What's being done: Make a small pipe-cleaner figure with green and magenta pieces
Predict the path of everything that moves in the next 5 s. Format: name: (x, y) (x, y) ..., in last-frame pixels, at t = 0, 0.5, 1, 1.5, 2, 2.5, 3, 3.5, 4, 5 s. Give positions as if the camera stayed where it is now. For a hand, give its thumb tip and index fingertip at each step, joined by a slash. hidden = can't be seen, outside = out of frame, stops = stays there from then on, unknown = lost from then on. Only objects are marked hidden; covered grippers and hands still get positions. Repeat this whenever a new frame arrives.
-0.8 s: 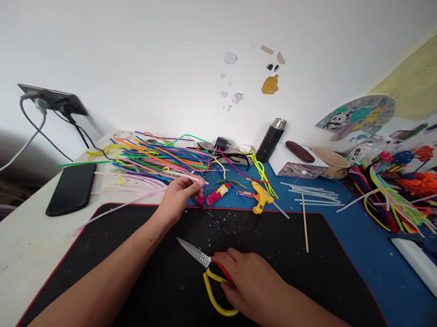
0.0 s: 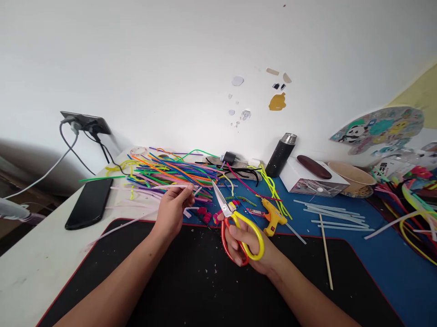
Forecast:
scissors with red and yellow handles: (233, 220) (232, 219) (226, 231) (226, 231) (228, 232) (229, 232) (229, 232) (225, 237) (222, 244) (229, 238)
short pale pink pipe cleaner: (188, 187) (188, 187) (188, 187) (191, 189) (194, 192) (194, 193) (194, 190) (189, 186) (196, 188) (198, 196)
left hand: (196, 185)/(192, 193) (197, 185)/(194, 191) (197, 186)/(195, 191) (202, 189)/(199, 191) (207, 193)/(203, 194) (207, 194)/(204, 195) (202, 192)/(201, 191) (199, 192)/(198, 195) (206, 194)/(197, 202) (205, 198)/(207, 200)
right hand: (230, 223)/(218, 218) (240, 215)/(214, 219) (238, 228)/(203, 233) (224, 221)/(208, 238) (221, 222)/(213, 242) (220, 223)/(215, 242) (220, 223)/(217, 243) (214, 231)/(216, 249) (209, 244)/(215, 258) (220, 234)/(219, 255)

